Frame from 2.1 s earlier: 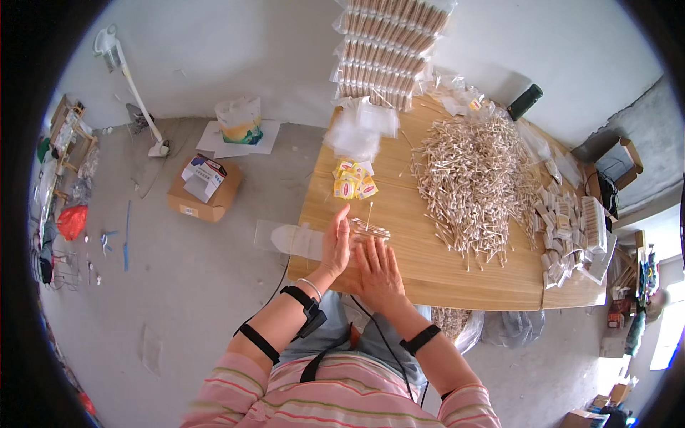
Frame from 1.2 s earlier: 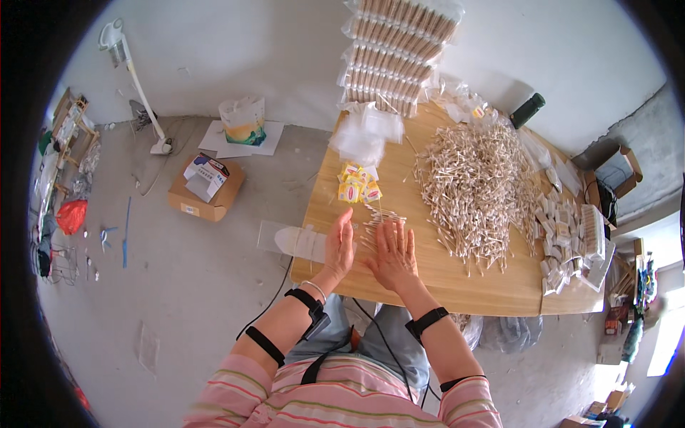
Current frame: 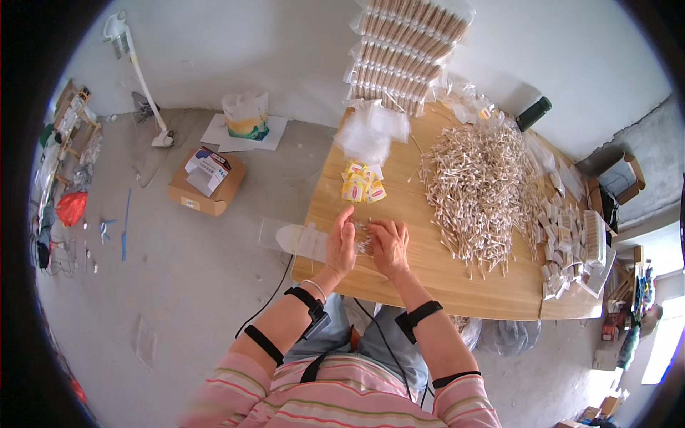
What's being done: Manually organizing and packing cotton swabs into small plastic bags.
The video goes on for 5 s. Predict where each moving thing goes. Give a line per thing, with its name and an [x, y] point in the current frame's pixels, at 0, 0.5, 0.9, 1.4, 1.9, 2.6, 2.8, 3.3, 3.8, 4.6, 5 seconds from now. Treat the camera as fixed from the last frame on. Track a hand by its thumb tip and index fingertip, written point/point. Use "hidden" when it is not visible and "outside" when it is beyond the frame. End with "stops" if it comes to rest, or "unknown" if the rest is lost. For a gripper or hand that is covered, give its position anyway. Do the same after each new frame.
left hand: [348, 222]/[351, 207] [360, 227]/[361, 209] [349, 221]/[356, 208] [348, 222]/[352, 206] [343, 216]/[354, 204] [351, 238]/[351, 220] [348, 240]/[347, 230] [339, 233]/[336, 232] [349, 245]/[349, 240] [339, 229]/[338, 225] [341, 231]/[340, 227]
right hand: [377, 238]/[372, 225] [382, 234]/[387, 218] [371, 243]/[375, 238] [380, 233]/[376, 224] [355, 266]/[374, 232] [362, 263]/[379, 229] [382, 254]/[394, 227] [383, 269]/[386, 258] [373, 274]/[378, 271] [380, 251]/[380, 242] [382, 240]/[383, 237]

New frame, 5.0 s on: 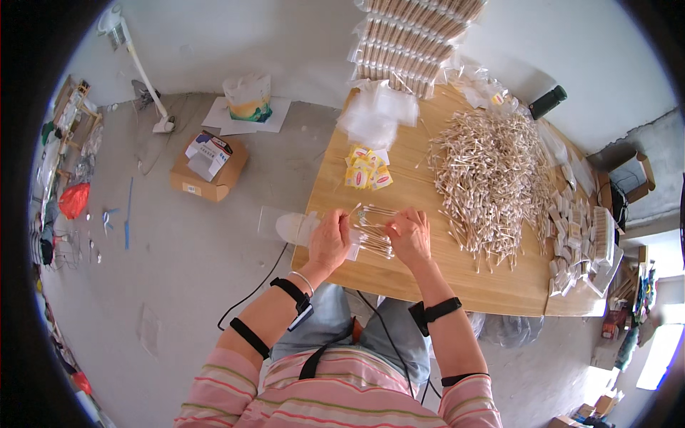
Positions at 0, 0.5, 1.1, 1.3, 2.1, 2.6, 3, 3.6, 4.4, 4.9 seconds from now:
small bunch of cotton swabs: [374, 232] [373, 235] [375, 235] [374, 234] [377, 228] [385, 225] [385, 225] [382, 219] [405, 233] [405, 233]
left hand: [345, 220]/[344, 216] [347, 219]/[345, 216] [348, 219]/[346, 216] [348, 219]/[346, 216] [348, 217]/[346, 213] [348, 216]/[346, 211] [347, 214]/[345, 212] [345, 214]/[344, 212] [411, 267]/[422, 242] [355, 216]/[364, 203]
right hand: [388, 230]/[389, 226] [385, 231]/[387, 226] [400, 226]/[402, 222] [387, 246]/[389, 243] [368, 262]/[367, 258] [358, 296]/[357, 289] [355, 292]/[356, 289] [378, 246]/[385, 234] [452, 270]/[440, 274] [490, 307]/[495, 306]

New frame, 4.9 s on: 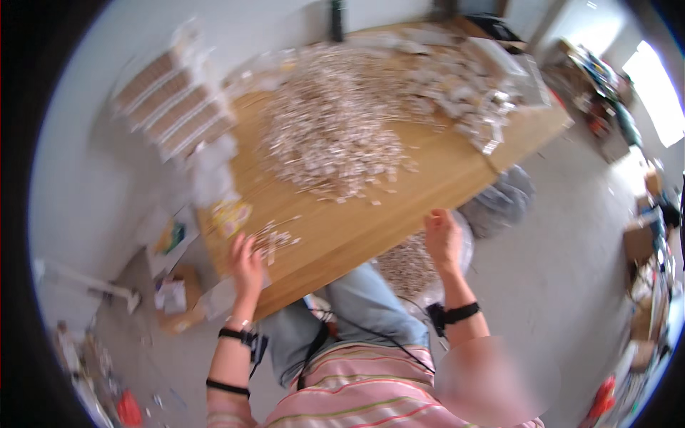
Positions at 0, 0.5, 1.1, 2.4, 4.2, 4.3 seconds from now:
single wooden cotton swab: hidden hidden hidden [280, 256] [420, 233] [428, 231]
left hand: [256, 252]/[252, 239] [262, 242]/[258, 238] [284, 260]/[277, 244] [270, 260]/[268, 248] [396, 241]/[391, 250] [407, 247]/[402, 253]
right hand: [427, 218]/[433, 212] [296, 218]/[293, 212] [324, 224]/[322, 215] [290, 262]/[295, 261] [412, 251]/[415, 248] [421, 251]/[425, 247]

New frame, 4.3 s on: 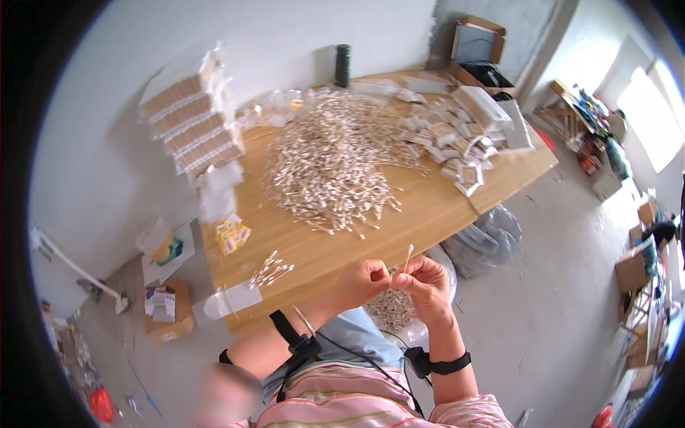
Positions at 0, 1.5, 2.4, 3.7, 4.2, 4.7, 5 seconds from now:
single wooden cotton swab: [407, 261] [338, 271] [337, 274] [337, 275] [330, 276] [334, 260] [316, 293]
left hand: [389, 275]/[384, 281] [330, 257]/[342, 257] [330, 264]/[340, 260] [326, 265]/[338, 261] [322, 260]/[337, 257] [326, 282]/[327, 271] [305, 303]/[307, 301]
right hand: [398, 276]/[402, 273] [342, 271]/[337, 282] [341, 272]/[335, 284] [341, 273]/[328, 287] [332, 274]/[320, 285] [341, 253]/[341, 248] [322, 288]/[323, 287]

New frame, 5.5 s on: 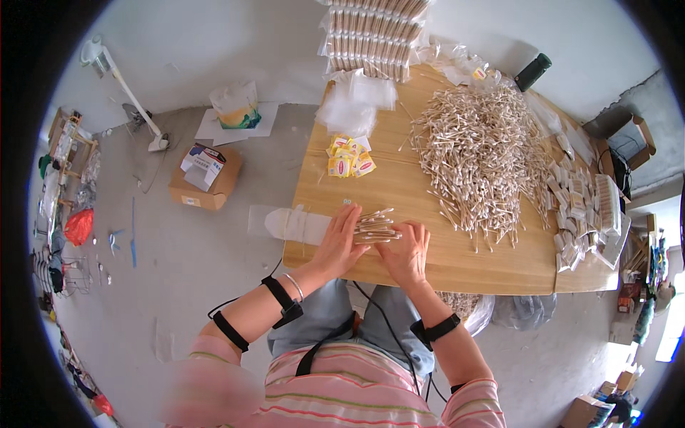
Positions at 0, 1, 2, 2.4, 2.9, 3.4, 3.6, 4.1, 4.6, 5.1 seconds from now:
small bunch of cotton swabs: [375, 228] [389, 236] [367, 223] [378, 225] [366, 224] [368, 231] [369, 231] [366, 228] stops
left hand: [363, 244]/[358, 208] [389, 260]/[388, 217] [340, 212]/[335, 190] [353, 210]/[350, 192] [344, 203]/[348, 185] [337, 207]/[347, 190] [350, 208]/[356, 190] [332, 208]/[343, 193] [332, 204]/[347, 191] [332, 201]/[346, 190]
right hand: [386, 245]/[394, 228] [409, 229]/[421, 207] [361, 240]/[381, 204] [406, 215]/[417, 196] [388, 207]/[396, 188] [391, 215]/[388, 203] [384, 218]/[384, 202] [373, 237]/[376, 216] [371, 251]/[370, 247] [379, 244]/[379, 241]

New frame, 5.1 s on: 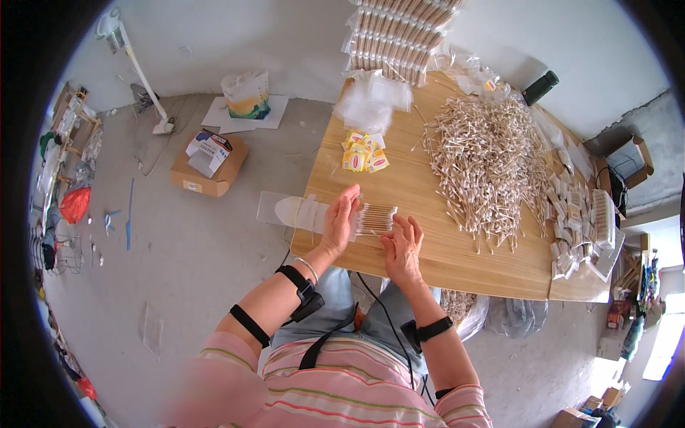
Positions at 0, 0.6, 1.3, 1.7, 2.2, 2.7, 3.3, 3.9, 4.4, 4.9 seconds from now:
single wooden cotton swab: hidden hidden hidden [429, 249] [473, 276] [518, 309] [519, 321] [506, 313] [502, 308] [504, 305]
left hand: [343, 194]/[355, 185] [343, 196]/[355, 186] [370, 201]/[378, 194] [427, 247]/[431, 237] [477, 271]/[481, 263] [509, 286]/[505, 293] [530, 313]/[531, 310] [515, 305]/[516, 306] [514, 296]/[514, 295] [510, 301]/[511, 301]
right hand: [385, 240]/[385, 237] [374, 238]/[377, 234] [397, 229]/[401, 228] [424, 250]/[426, 247] [459, 275]/[465, 275] [512, 313]/[509, 312] [510, 326]/[508, 322] [508, 315]/[492, 315] [502, 311]/[488, 309] [506, 311]/[491, 305]

